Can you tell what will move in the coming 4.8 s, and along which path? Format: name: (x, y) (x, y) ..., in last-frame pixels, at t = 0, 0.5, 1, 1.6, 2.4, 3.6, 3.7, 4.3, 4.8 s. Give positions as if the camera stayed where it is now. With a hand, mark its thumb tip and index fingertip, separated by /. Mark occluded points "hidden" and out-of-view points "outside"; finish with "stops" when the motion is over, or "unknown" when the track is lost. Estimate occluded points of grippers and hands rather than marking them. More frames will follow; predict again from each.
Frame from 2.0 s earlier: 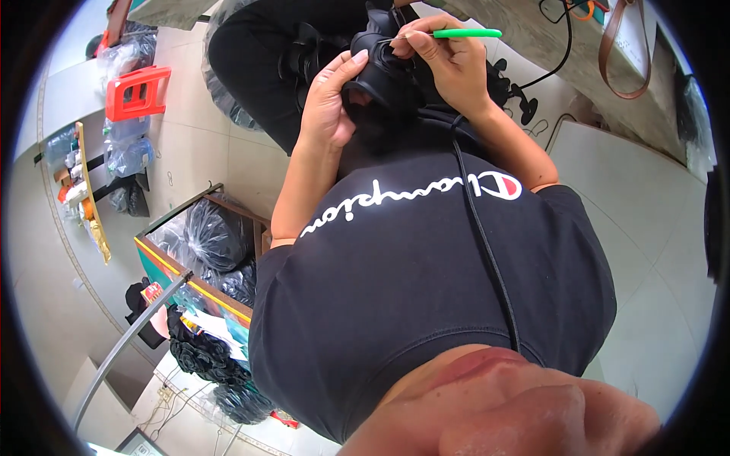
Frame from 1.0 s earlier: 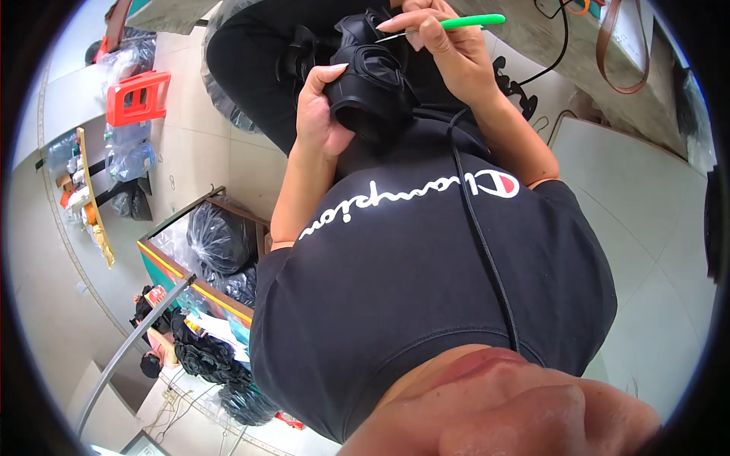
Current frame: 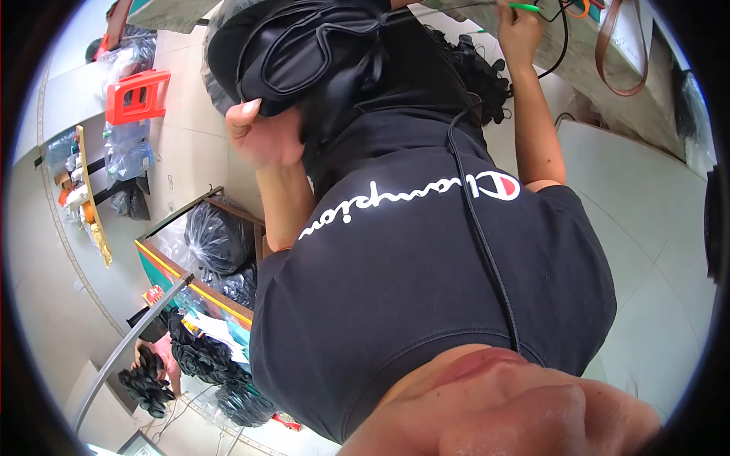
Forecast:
green-handled metal pick: (519, 6) (440, 21) (416, 86) (490, 4) (477, 24) (424, 60) (439, 58) (523, 102) (485, 52)
black molded rubber pieces: (310, 59) (352, 53) (349, 53) (316, 66) (284, 82) (344, 84) (346, 84) (348, 72) (368, 74)
left hand: (243, 104)/(269, 57) (325, 63)/(333, 40) (344, 69)/(334, 35) (271, 88)/(261, 57) (224, 109)/(223, 71) (310, 122)/(326, 67) (314, 96)/(336, 61) (296, 79)/(338, 38) (321, 132)/(360, 40)
right hand: (499, 3)/(501, 5) (400, 32)/(397, 31) (378, 60)/(373, 53) (485, 10)/(487, 8) (472, 34)/(475, 36) (386, 64)/(417, 56) (395, 65)/(428, 57) (473, 79)/(507, 92) (444, 32)/(478, 41)

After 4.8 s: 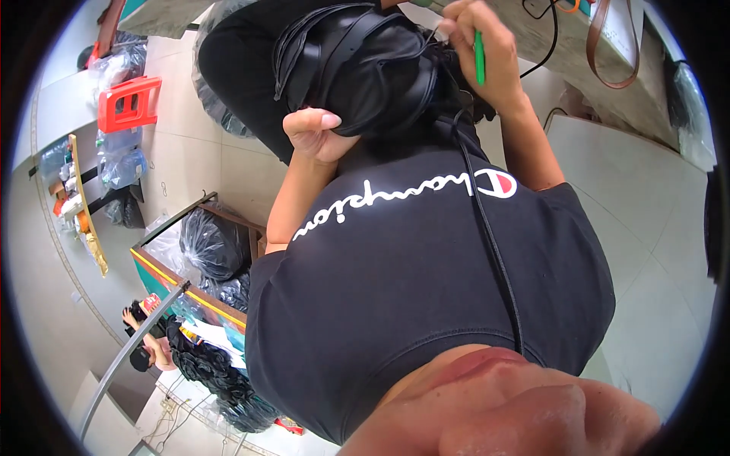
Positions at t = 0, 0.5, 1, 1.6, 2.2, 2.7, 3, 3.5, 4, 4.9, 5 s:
green-handled metal pick: (479, 48) (482, 40) (456, 78) (512, 99) (511, 59) hidden hidden hidden hidden hidden outside
black molded rubber pieces: (363, 71) (368, 72) (364, 71) (371, 71) (363, 69) (362, 62) (347, 70) (331, 69) (326, 70) (330, 77) (332, 77)
left hand: (317, 130)/(354, 37) (345, 126)/(371, 56) (377, 76)/(395, 62) (355, 93)/(372, 75) (385, 91)/(380, 56) (363, 91)/(363, 45) (333, 114)/(329, 46) (343, 118)/(330, 52) (336, 120)/(326, 61) (303, 124)/(318, 49) (297, 123)/(319, 51)
right hand: (437, 29)/(471, 37) (441, 27)/(467, 36) (420, 64)/(451, 72) (457, 79)/(505, 93) (464, 45)/(497, 59) outside outside outside outside outside outside

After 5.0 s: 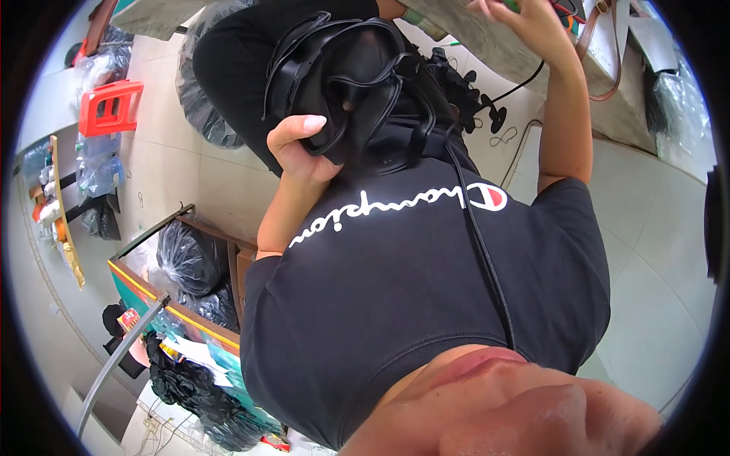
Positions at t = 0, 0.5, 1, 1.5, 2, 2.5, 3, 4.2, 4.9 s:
green-handled metal pick: (510, 5) (459, 17) (460, 19) (464, 33) (465, 81) (462, 82) (457, 78) hidden (520, 32)
black molded rubber pieces: (344, 82) (334, 78) (384, 50) (403, 95) (398, 106) (396, 108) (402, 107) (387, 103) (407, 86)
pink-handled scissors: (484, 7) (443, 27) (445, 29) (452, 46) (446, 71) (443, 73) (441, 69) hidden hidden
left hand: (307, 126)/(331, 55) (400, 123)/(383, 93) (345, 144)/(355, 123) (377, 68)/(390, 73) (369, 75)/(390, 68) (367, 79)/(382, 80) (372, 80)/(392, 80) (377, 116)/(362, 70) (405, 115)/(387, 106)
right hand: (492, 2)/outside (418, 25)/(424, 16) (417, 31)/(434, 13) (426, 58)/(441, 41) (470, 82)/(450, 52) (464, 83)/(443, 54) (460, 78)/(437, 51) outside (506, 14)/(500, 20)

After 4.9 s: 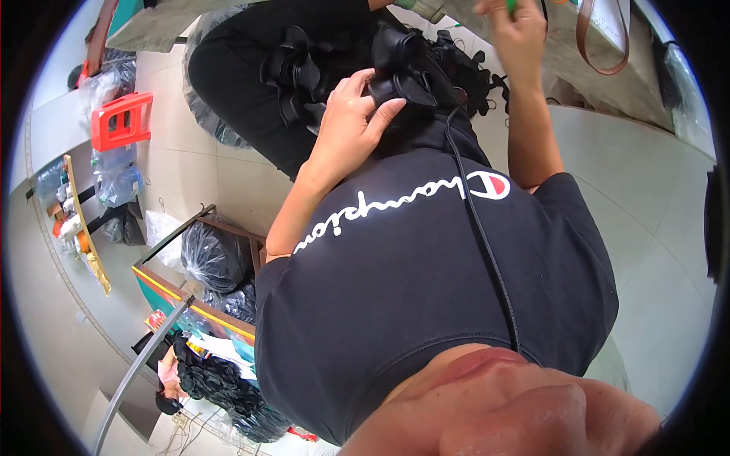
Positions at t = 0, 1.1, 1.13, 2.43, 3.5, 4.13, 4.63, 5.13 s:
green-handled metal pick: (510, 5) (441, 74) (436, 82) (454, 37) (441, 56) (456, 45) (475, 34) (432, 77)
black molded rubber pieces: (399, 75) (349, 67) (349, 67) (371, 76) (361, 71) (397, 66) (374, 66) (354, 64)
left hand: (400, 105)/(382, 98) (363, 90)/(362, 74) (364, 89)/(363, 73) (330, 73)/(361, 65) (374, 84)/(337, 23) (407, 106)/(407, 65) (375, 61)/(375, 67) (372, 61)/(366, 54)
right hand: outside (400, 81)/(395, 75) (399, 82)/(393, 75) (414, 23)/(426, 3) (419, 64)/(423, 48) outside (416, 17)/(448, 25) (395, 64)/(426, 62)

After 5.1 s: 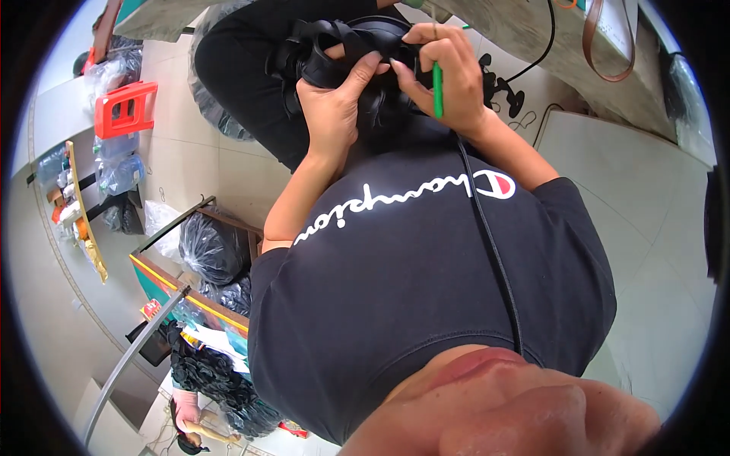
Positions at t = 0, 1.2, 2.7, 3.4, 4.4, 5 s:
green-handled metal pick: (437, 75) (446, 26) (511, 32) (460, 15) (439, 41) (496, 16)
black molded rubber pieces: (359, 59) (382, 70) (373, 95) (382, 58) (365, 65) (366, 75)
left hand: (377, 56)/(372, 49) (351, 87)/(378, 59) (358, 90)/(363, 48) (352, 88)/(366, 56) (376, 89)/(364, 59) (346, 105)/(341, 57)
right hand: (401, 60)/(432, 61) (420, 25)/(439, 18) (483, 19)/(501, 24) outside (407, 57)/(398, 57) outside

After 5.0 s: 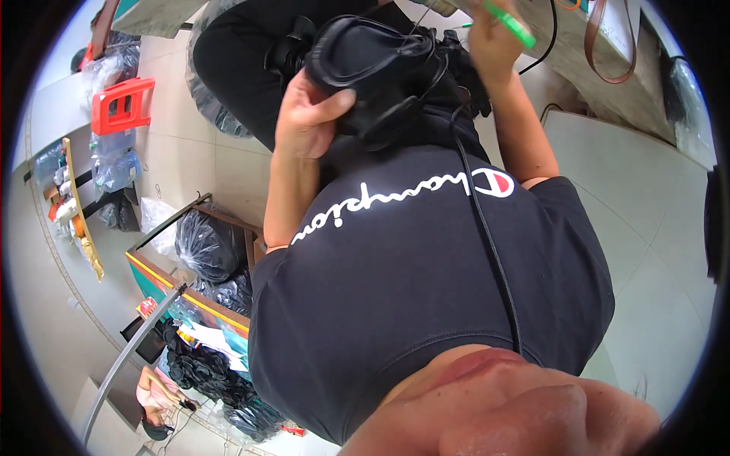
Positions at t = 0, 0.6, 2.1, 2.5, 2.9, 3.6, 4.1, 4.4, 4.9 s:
green-handled metal pick: (503, 17) (517, 20) (493, 24) (433, 34) (437, 77) (499, 3) (424, 67) (494, 48) (458, 51)
black molded rubber pieces: (371, 71) (213, 122) (349, 73) (342, 56) (350, 61) (361, 90) (357, 97) (348, 69) (349, 56)
left hand: (349, 101)/(345, 52) (239, 122)/(240, 88) (301, 63)/(305, 48) (344, 70)/(336, 50) (351, 75)/(349, 55) (301, 93)/(307, 36) (307, 71)/(307, 22) (304, 53)/(282, 18) (345, 105)/(304, 25)
right hand: outside (507, 24)/(513, 23) (481, 28)/(491, 31) (386, 50)/(385, 44) (397, 46)/(390, 45) outside/(475, 2) (398, 69)/(402, 59) (481, 32)/(481, 21) (419, 57)/(409, 51)

